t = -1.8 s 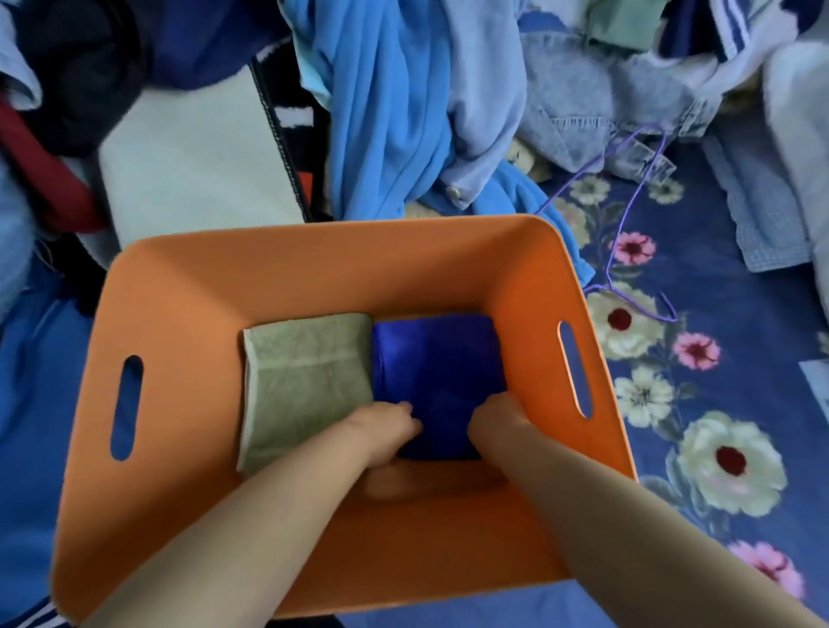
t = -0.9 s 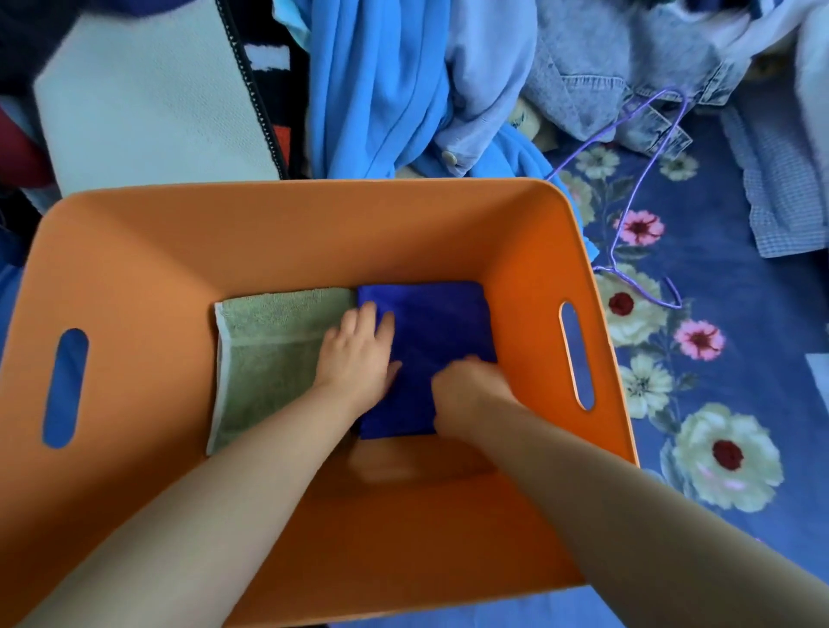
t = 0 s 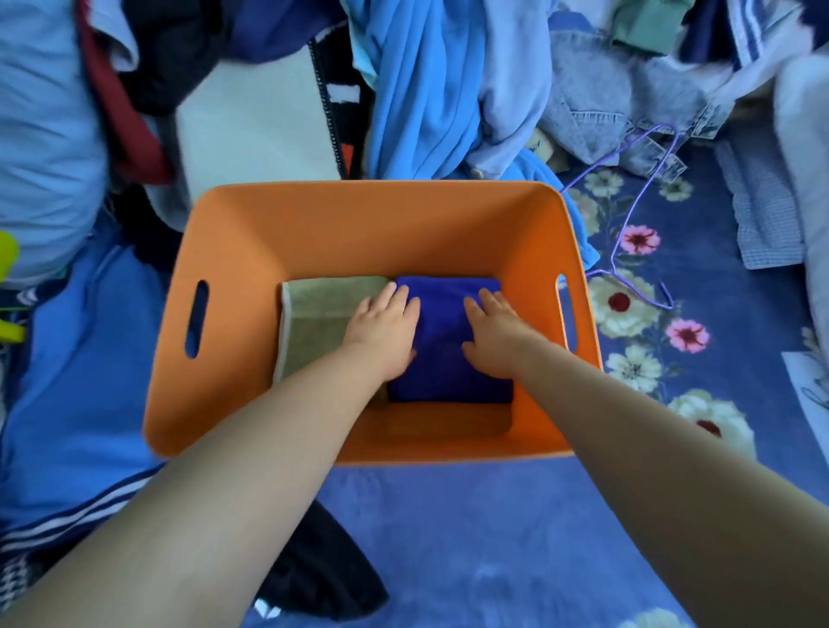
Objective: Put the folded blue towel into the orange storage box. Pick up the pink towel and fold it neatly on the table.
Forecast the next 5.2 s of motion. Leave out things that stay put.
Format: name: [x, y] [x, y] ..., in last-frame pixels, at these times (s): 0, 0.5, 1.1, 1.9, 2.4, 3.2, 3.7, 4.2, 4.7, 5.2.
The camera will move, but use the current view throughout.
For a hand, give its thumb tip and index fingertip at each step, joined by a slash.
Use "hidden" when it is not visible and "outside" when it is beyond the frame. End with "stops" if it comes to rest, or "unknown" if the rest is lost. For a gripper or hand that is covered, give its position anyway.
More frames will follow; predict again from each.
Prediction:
left hand: [418, 343]/[414, 286] [559, 432]/[556, 354] unknown
right hand: [465, 340]/[466, 290] outside unknown

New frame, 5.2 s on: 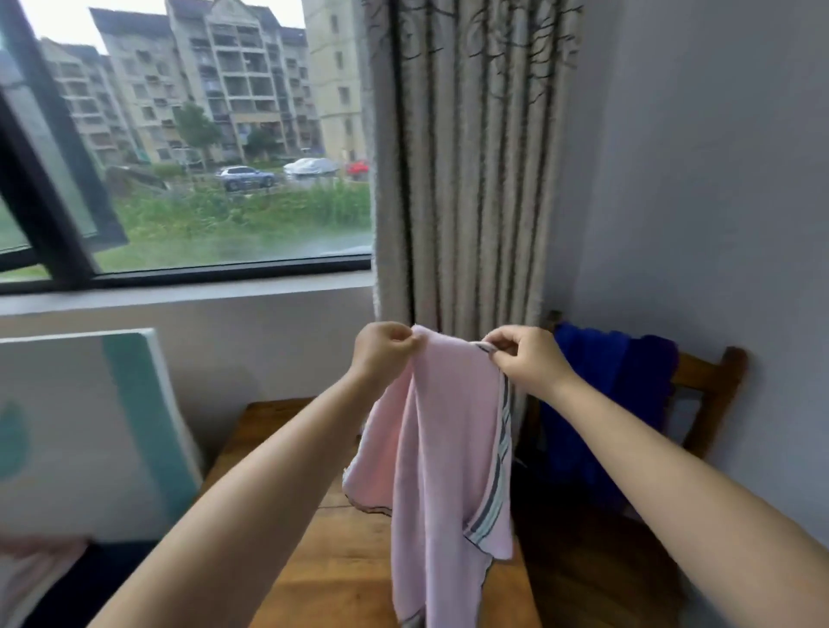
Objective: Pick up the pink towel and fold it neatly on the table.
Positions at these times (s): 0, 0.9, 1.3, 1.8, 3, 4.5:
pink towel with striped edges: [440, 460] [311, 558] [314, 586] [316, 585] [351, 550] [319, 540]
left hand: [423, 334]/[417, 350] [297, 591]/[268, 583] [250, 599]/[234, 600] [194, 595]/[179, 583] [252, 572]/[258, 580] [193, 581]/[184, 590]
right hand: [486, 348]/[478, 350] [389, 533]/[372, 502] [385, 553]/[374, 569] [294, 509]/[291, 502] [395, 545]/[399, 565] [397, 567]/[412, 582]

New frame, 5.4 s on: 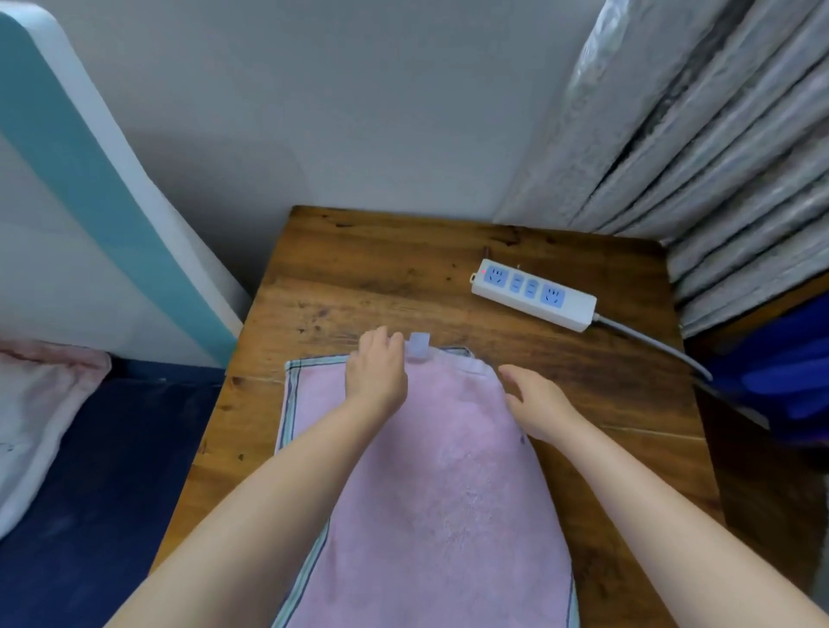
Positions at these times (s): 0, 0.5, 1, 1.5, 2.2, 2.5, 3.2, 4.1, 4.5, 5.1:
pink towel with striped edges: [434, 499] [433, 481] [410, 506] [399, 514] [394, 509] [396, 502] [399, 487] [407, 236] [348, 418] [366, 262]
left hand: [387, 360]/[394, 338] [391, 366]/[399, 364] [307, 424]/[326, 414] [267, 463]/[281, 467] [250, 401]/[254, 406] [257, 381]/[263, 381] [300, 365]/[304, 368] [126, 176]/[157, 174] [113, 132]/[157, 143] [100, 154]/[160, 114]
right hand: [502, 390]/[496, 365] [513, 404]/[496, 406] [475, 421]/[447, 424] [459, 433]/[451, 427] [482, 419]/[491, 426] [479, 385]/[473, 389] [478, 365]/[483, 370] [703, 197]/[696, 218] [736, 212]/[734, 222] [684, 221]/[674, 171]

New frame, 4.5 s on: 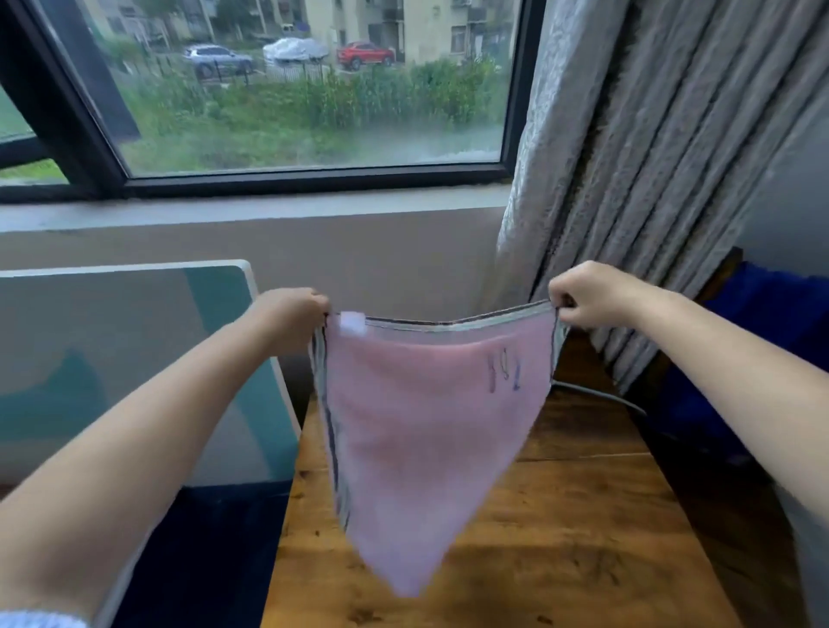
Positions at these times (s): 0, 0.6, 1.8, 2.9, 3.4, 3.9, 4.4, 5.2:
pink towel with striped edges: [427, 427] [420, 353] [423, 555] [429, 539] [427, 523] [426, 527] [423, 529] [422, 516]
left hand: [314, 313]/[321, 314] [295, 322]/[316, 302] [337, 583]/[333, 589] [333, 438]/[332, 442] [358, 510]/[353, 494] outside outside [333, 470]/[329, 471]
right hand: [562, 310]/[561, 313] [551, 315]/[542, 297] [505, 553]/[510, 559] [507, 425]/[507, 427] [505, 502]/[504, 496] outside [520, 619]/outside [493, 455]/[493, 454]

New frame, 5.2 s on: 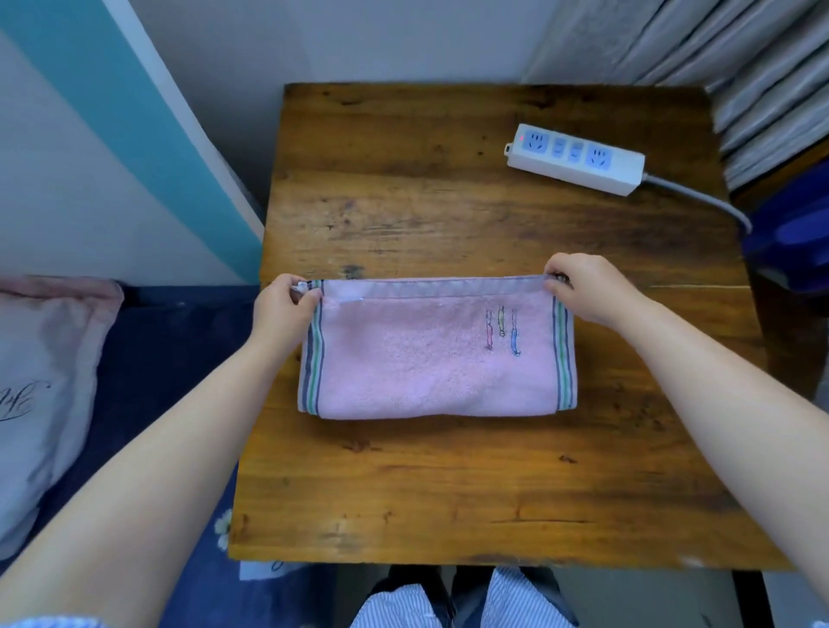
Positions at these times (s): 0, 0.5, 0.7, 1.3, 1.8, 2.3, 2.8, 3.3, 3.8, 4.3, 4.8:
pink towel with striped edges: [438, 347] [438, 347] [436, 345] [436, 344] [436, 346] [434, 347] [437, 346] [435, 347] [371, 341] [362, 340] [368, 343]
left hand: [314, 284]/[309, 284] [323, 280]/[318, 282] [319, 281]/[294, 282] [299, 375]/[302, 397] [378, 372]/[366, 333] [441, 373]/[433, 332] [455, 321]/[434, 280] [452, 323]/[432, 281] [296, 366]/[278, 333] [254, 428]/[239, 400] [312, 308]/[299, 311]
right hand: [545, 277]/[543, 275] [536, 272]/[538, 276] [534, 286]/[538, 274] [465, 378]/[464, 338] [540, 385]/[551, 348] [556, 390]/[558, 356] [534, 374]/[547, 383] [538, 361]/[568, 340] [384, 337]/[379, 339] [320, 356]/[314, 339] [406, 371]/[398, 335]

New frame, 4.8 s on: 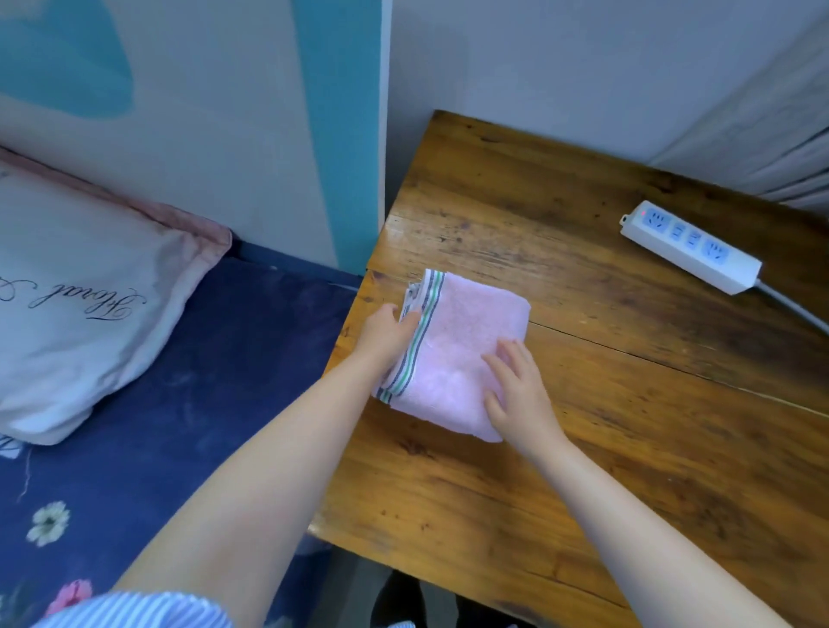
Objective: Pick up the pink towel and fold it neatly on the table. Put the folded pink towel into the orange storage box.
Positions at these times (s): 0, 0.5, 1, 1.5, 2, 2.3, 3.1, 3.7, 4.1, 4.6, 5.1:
pink towel with striped edges: [456, 354] [457, 355] [451, 356] [457, 355] [455, 353] [457, 348] [335, 605] outside hidden outside outside
left hand: [417, 306]/[397, 305] [434, 294]/[432, 292] [415, 303]/[406, 276] [418, 368]/[422, 327] [407, 448]/[423, 397] [392, 431]/[417, 400] [291, 627]/[237, 540] outside unknown
right hand: [487, 391]/[486, 355] [475, 385]/[484, 330] [462, 376]/[469, 327] [446, 445]/[461, 359] [497, 455]/[483, 407] [491, 414]/[477, 378] [329, 527]/[301, 501] outside unknown

